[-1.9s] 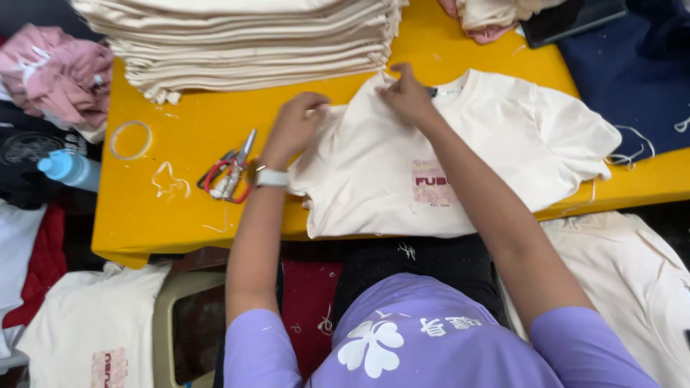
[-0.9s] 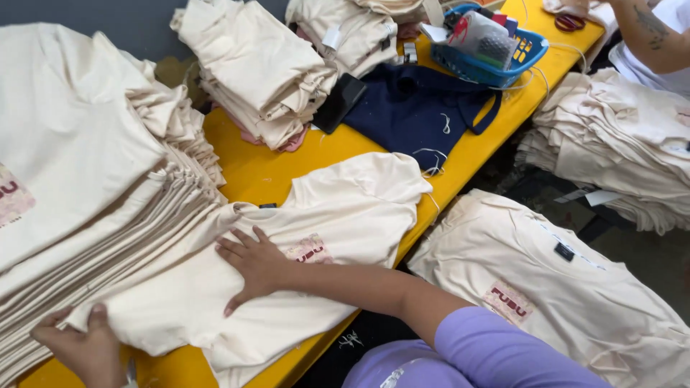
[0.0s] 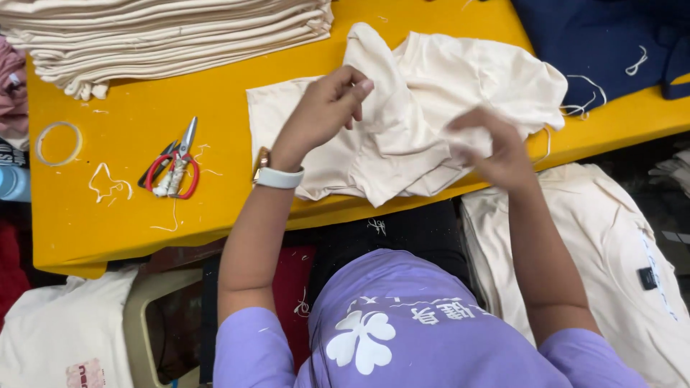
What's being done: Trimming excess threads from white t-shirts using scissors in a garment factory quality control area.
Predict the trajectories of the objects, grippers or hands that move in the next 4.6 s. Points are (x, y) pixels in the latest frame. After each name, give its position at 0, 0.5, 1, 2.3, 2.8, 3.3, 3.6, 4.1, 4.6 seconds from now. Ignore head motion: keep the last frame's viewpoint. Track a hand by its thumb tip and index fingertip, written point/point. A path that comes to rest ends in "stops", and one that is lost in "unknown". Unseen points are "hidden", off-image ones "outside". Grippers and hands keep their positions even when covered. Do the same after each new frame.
red-handled scissors: (178, 163) (178, 163) (178, 163) (178, 163) (178, 163) (178, 163) (178, 163) (176, 164) (331, 161)
left hand: (369, 86)/(366, 96) (374, 86)/(385, 91) (414, 190)/(407, 156) (313, 184)/(304, 150) (365, 210)/(351, 179) (349, 189)/(339, 175) (333, 176)/(328, 154) (184, 184)/(167, 179) (358, 175)/(348, 165)
right hand: (451, 146)/(453, 130) (424, 191)/(425, 199) (418, 160)/(417, 157) (474, 151)/(449, 140) (498, 144)/(476, 178) (496, 154)/(474, 188) (441, 181)/(427, 154) (390, 142)/(434, 71) (406, 143)/(447, 124)

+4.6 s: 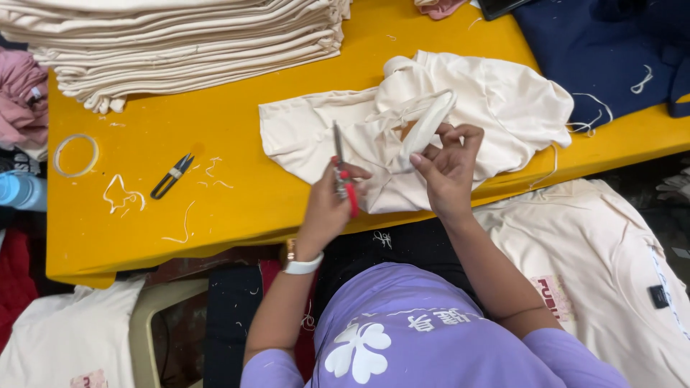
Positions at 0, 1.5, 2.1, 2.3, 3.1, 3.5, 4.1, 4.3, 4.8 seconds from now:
red-handled scissors: (343, 172) (410, 205) (413, 202) (411, 203) (407, 210) (411, 206) (389, 180) (398, 183) (379, 188)
left hand: (368, 186)/(358, 176) (405, 235)/(401, 217) (406, 232)/(404, 217) (405, 233)/(402, 219) (402, 241)/(397, 225) (406, 235)/(404, 218) (425, 201)/(400, 177) (424, 204)/(409, 190) (406, 206)/(391, 191)
right hand: (414, 155)/(455, 136) (433, 191)/(461, 147) (432, 190)/(460, 149) (430, 189)/(457, 147) (436, 185)/(458, 145) (432, 185)/(456, 146) (423, 193)/(451, 146) (449, 175)/(453, 137) (431, 163)/(436, 144)

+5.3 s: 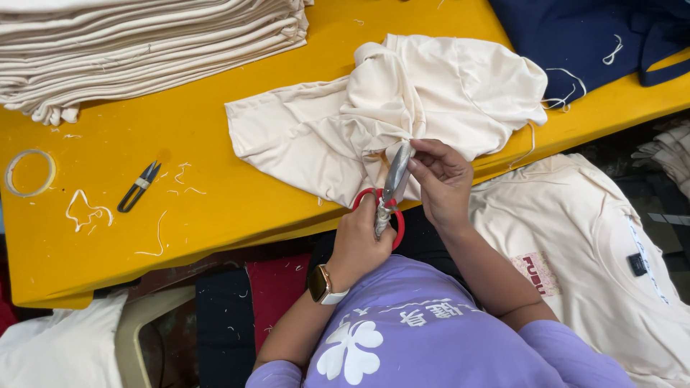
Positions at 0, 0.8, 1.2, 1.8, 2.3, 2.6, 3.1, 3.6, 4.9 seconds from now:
red-handled scissors: (386, 199) (358, 182) (346, 44) (303, 117) (324, 169) (315, 170) (349, 193) (354, 190) (357, 191)
left hand: (390, 228)/(380, 213) (376, 202)/(363, 183) (351, 77)/(335, 58) (323, 119)/(317, 119) (342, 174)/(334, 178) (343, 185)/(318, 165) (348, 221)/(343, 197) (351, 219)/(350, 193) (354, 222)/(352, 195)
right hand: (408, 162)/(416, 143) (411, 155)/(419, 135) (390, 210)/(391, 211) (367, 102)/(365, 103) (361, 155)/(367, 120) (375, 155)/(377, 142) (378, 159)/(386, 124) (378, 160)/(392, 124) (384, 160)/(394, 131)

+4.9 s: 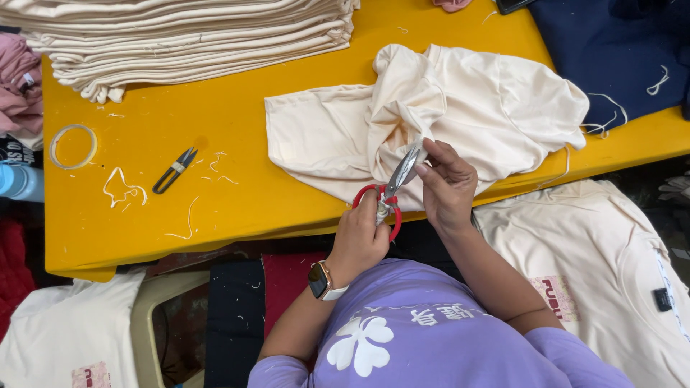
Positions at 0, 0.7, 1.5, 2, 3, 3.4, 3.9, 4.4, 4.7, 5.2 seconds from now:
red-handled scissors: (387, 196) (387, 200) (388, 199) (373, 197) (387, 200) stops
left hand: (381, 226)/(382, 199) (385, 228)/(384, 201) (381, 227)/(386, 200) (383, 218)/(375, 201) (380, 231)/(381, 206) (383, 231)/(383, 211) stops

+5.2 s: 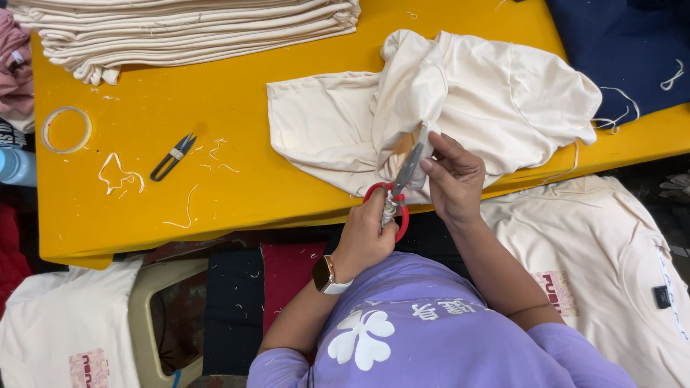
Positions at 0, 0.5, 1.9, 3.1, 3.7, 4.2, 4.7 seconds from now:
red-handled scissors: (396, 192) (391, 195) (399, 192) (401, 188) (404, 185) (311, 144) (223, 156)
left hand: (391, 224)/(392, 206) (387, 223)/(386, 204) (394, 220)/(391, 201) (394, 218)/(395, 200) (399, 215)/(399, 192) (327, 162)/(309, 143) (343, 150)/(320, 115)
right hand: (423, 164)/(437, 134) (417, 169)/(439, 128) (423, 165)/(442, 130) (429, 156)/(444, 126) (427, 165)/(448, 124) (427, 161)/(449, 111) outside

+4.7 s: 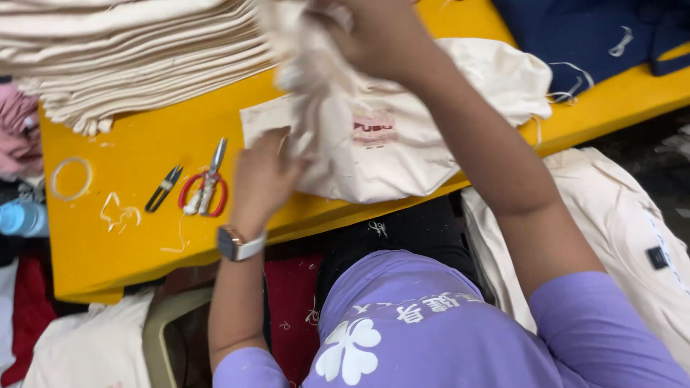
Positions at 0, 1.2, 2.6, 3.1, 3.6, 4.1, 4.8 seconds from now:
cream FUBU t-shirt: (388, 119) (426, 131) (386, 98) (386, 86) (387, 93) (381, 102) (384, 104)
left hand: (314, 158)/(290, 130) (332, 202)/(328, 197) (367, 200)/(351, 177) (331, 176)/(334, 150) (344, 179)/(324, 158) (206, 180)/(203, 180) (208, 160)/(203, 145)
right hand: (316, 17)/(312, 9) (599, 85)/(610, 56) (380, 175)/(377, 174) (387, 128)/(377, 114) (387, 165)/(383, 152) (531, 140)/(553, 127) (565, 137)/(559, 123)

